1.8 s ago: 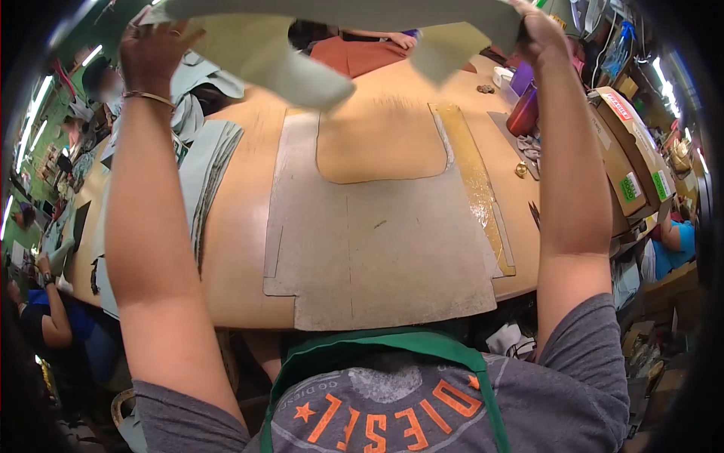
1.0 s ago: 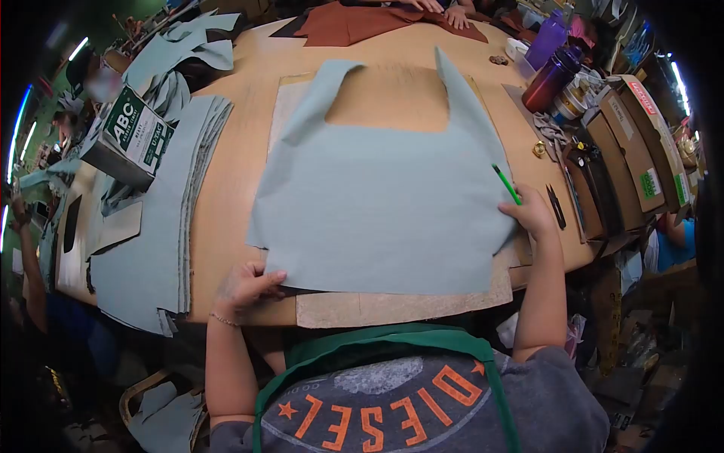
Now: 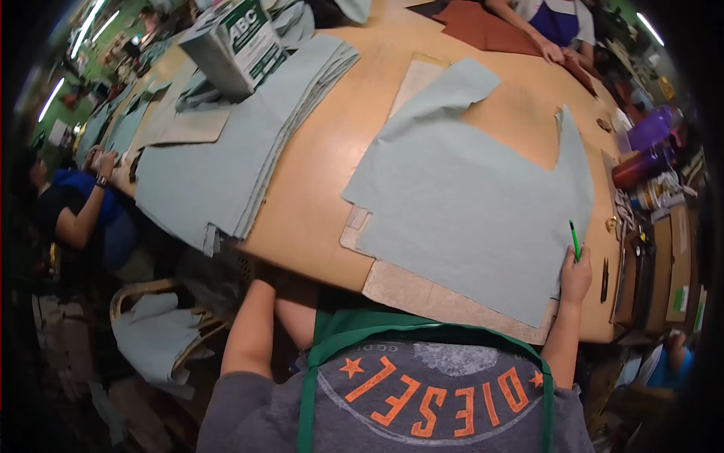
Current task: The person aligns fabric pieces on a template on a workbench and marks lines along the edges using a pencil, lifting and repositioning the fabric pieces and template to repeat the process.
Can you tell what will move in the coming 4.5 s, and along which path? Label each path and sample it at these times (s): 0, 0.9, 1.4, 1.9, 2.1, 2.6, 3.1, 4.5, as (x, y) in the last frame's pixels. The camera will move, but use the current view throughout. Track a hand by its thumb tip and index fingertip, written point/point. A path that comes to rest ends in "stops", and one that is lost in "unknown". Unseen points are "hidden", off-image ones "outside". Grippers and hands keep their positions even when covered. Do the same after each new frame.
light blue U-shaped fabric piece: (469, 204) (471, 206) (474, 210) (478, 208) (477, 213) (467, 210) (473, 214) (469, 220)
cardboard template with yellow tape: (441, 302) (441, 302) (441, 302) (441, 302) (441, 302) (441, 302) (441, 302) (582, 244)
green pencil: (575, 241) (578, 241) (572, 239) (572, 238) (573, 238) (573, 238) (577, 267) (593, 210)
left hand: (279, 246)/(269, 245) (303, 167)/(310, 169) (403, 109)/(386, 106) (408, 120)/(388, 114) (409, 119)/(395, 117) (384, 141)/(361, 113) (358, 196)/(346, 160) (419, 227)/(406, 187)
right hand: (573, 246)/(580, 248) (573, 252)/(580, 253) (572, 251)/(578, 253) (573, 251)/(579, 251) (573, 251)/(580, 251) (573, 249)/(579, 253) (564, 285)/(579, 267) (588, 219)/(593, 221)

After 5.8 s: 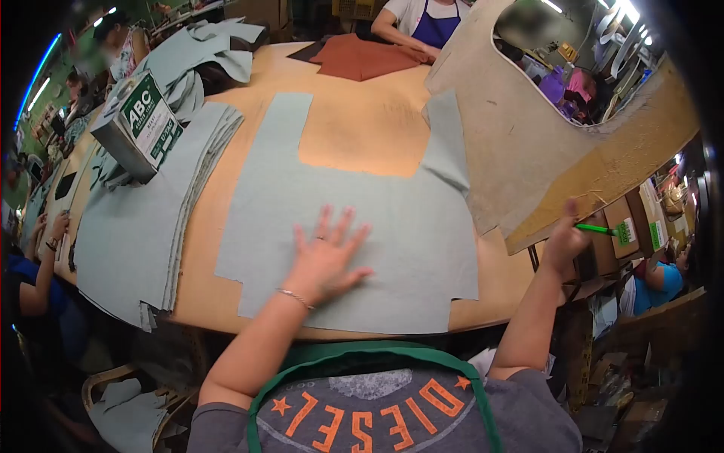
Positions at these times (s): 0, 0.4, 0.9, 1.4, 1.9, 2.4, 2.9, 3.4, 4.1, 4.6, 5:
light blue U-shaped fabric piece: (351, 226) (352, 232) (366, 158) stops
cardboard template with yellow tape: (543, 153) (568, 151) (530, 146) (438, 191) (361, 231) (358, 219) (363, 219) (359, 218) (347, 221) (365, 222) (364, 222)
green pencil: (595, 229) (614, 244) (648, 245) (629, 254) (475, 210) (465, 198) stops
left hand: (368, 274)/(364, 226) (401, 295)/(397, 248) (417, 291)/(410, 242) (220, 174)/(256, 177) (254, 192)/(253, 172) (270, 191)/(255, 172) (273, 197)/(252, 169) (274, 205)/(260, 175) (275, 210)/(249, 177) (270, 205)/(249, 169) (269, 204)/(249, 169)
right hand: (574, 199)/(580, 194) (598, 204)/(577, 231) (627, 211)/(619, 213) (608, 254)/(603, 238) (471, 216)/(482, 212) (464, 203)/(476, 203) (463, 215)/(475, 192) stops

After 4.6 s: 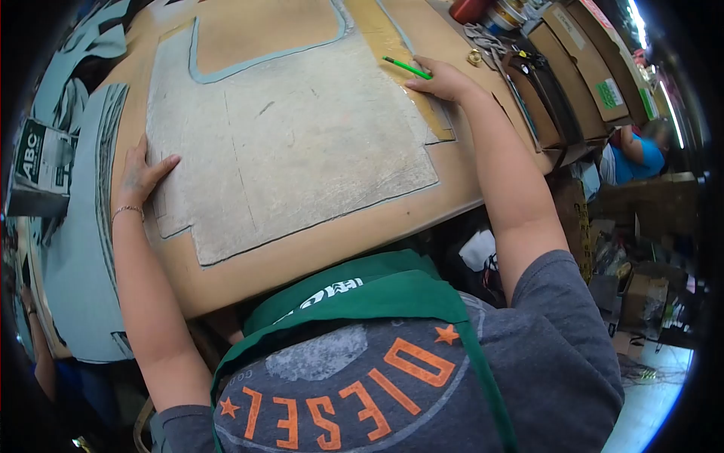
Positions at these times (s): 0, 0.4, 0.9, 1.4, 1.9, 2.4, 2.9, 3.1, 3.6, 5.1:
green pencil: (408, 68) (409, 63) (409, 67) (407, 72) (409, 73) (413, 67) (235, 132) (176, 208) (181, 204) (212, 194)
left hand: (175, 159)/(144, 134) (174, 158)/(144, 134) (175, 159)/(145, 136) (179, 162)/(147, 138) (177, 160)/(145, 146) (166, 158)/(139, 145) (160, 215)/(129, 190) (164, 219)/(130, 189) unknown
right hand: (406, 86)/(415, 57) (406, 84)/(414, 57) (407, 87)/(417, 61) (408, 87)/(418, 57) (409, 87)/(418, 56) (411, 82)/(418, 55) (216, 135)/(219, 155) (158, 237)/(162, 229) (167, 231)/(173, 227) (192, 228)/(200, 224)

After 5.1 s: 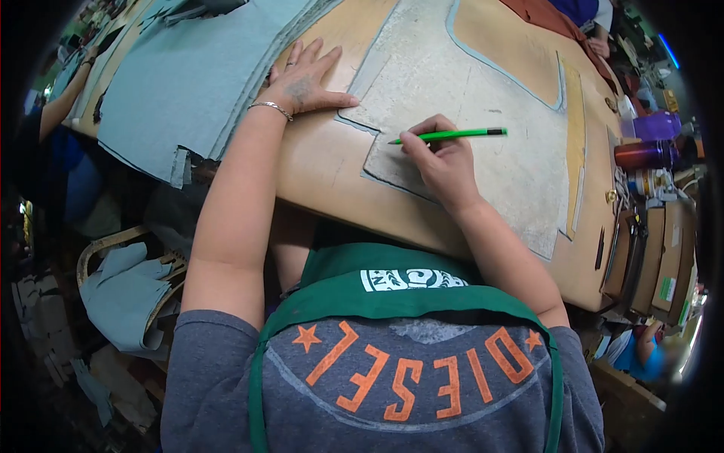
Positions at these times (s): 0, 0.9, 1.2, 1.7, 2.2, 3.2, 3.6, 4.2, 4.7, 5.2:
green pencil: (448, 135) (569, 257) (590, 260) (429, 173) (509, 213) (581, 255) (582, 251) (587, 272) (587, 245) (590, 244)
right hand: (402, 139)/(409, 143) (545, 249)/(548, 247) (571, 246)/(574, 247) (390, 176)/(399, 172) (477, 212)/(482, 214) (570, 239)/(572, 240) (570, 237)/(573, 239) (572, 255)/(575, 256) (573, 233)/(574, 234) (575, 233)/(576, 234)

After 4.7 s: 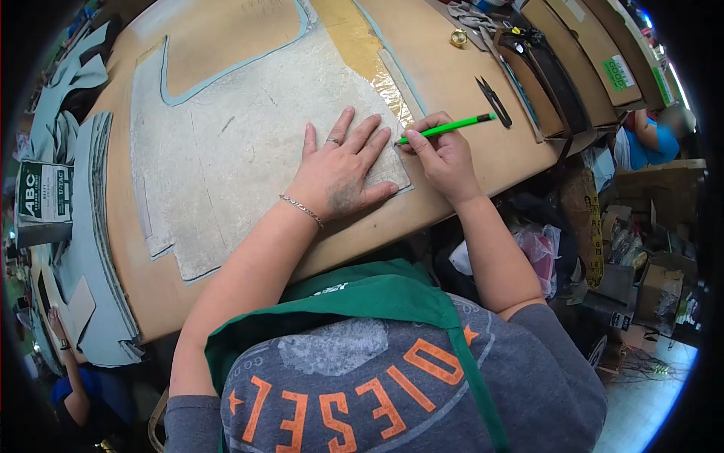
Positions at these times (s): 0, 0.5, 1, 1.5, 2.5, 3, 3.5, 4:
green pencil: (446, 128) (446, 124) (511, 120) (425, 126) (356, 112) (101, 171) (119, 205) (119, 89)
right hand: (412, 135)/(415, 133) (413, 133)/(417, 131) (480, 119)/(480, 122) (402, 127)/(404, 129) (335, 119)/(337, 121) (104, 195)/(110, 184) (128, 227)/(129, 215) (119, 106)/(124, 98)

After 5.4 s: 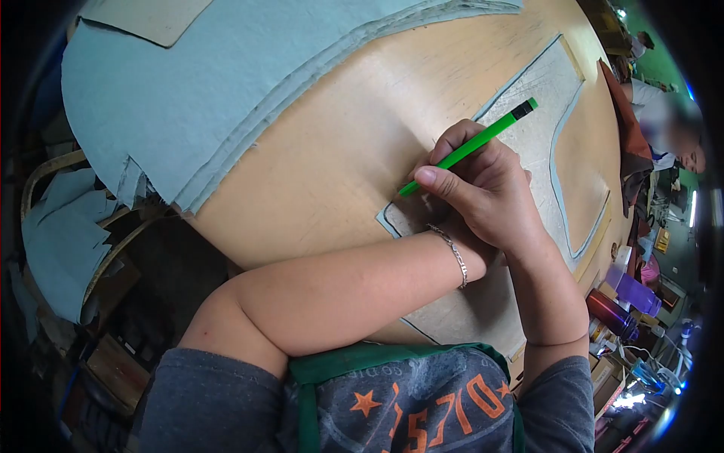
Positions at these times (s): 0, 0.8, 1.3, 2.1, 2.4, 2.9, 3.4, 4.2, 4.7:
green pencil: (466, 148) (593, 44) (568, 297) (532, 339) (531, 334) (570, 270) (595, 54) (618, 97) (603, 109)
left hand: (520, 230)/(523, 185) (515, 258)/(535, 204) (507, 258)/(532, 201) (504, 256)/(526, 207) (555, 182)/(563, 146) (573, 84)/(574, 72) unknown
right hand: (420, 179)/(435, 168) (582, 37)/(587, 38) (572, 291)/(570, 287) (538, 334)/(535, 333) (529, 331)/(532, 325) (559, 274)/(556, 271) (583, 38)/(581, 41) (601, 82)/(600, 85) (588, 95)/(592, 100)

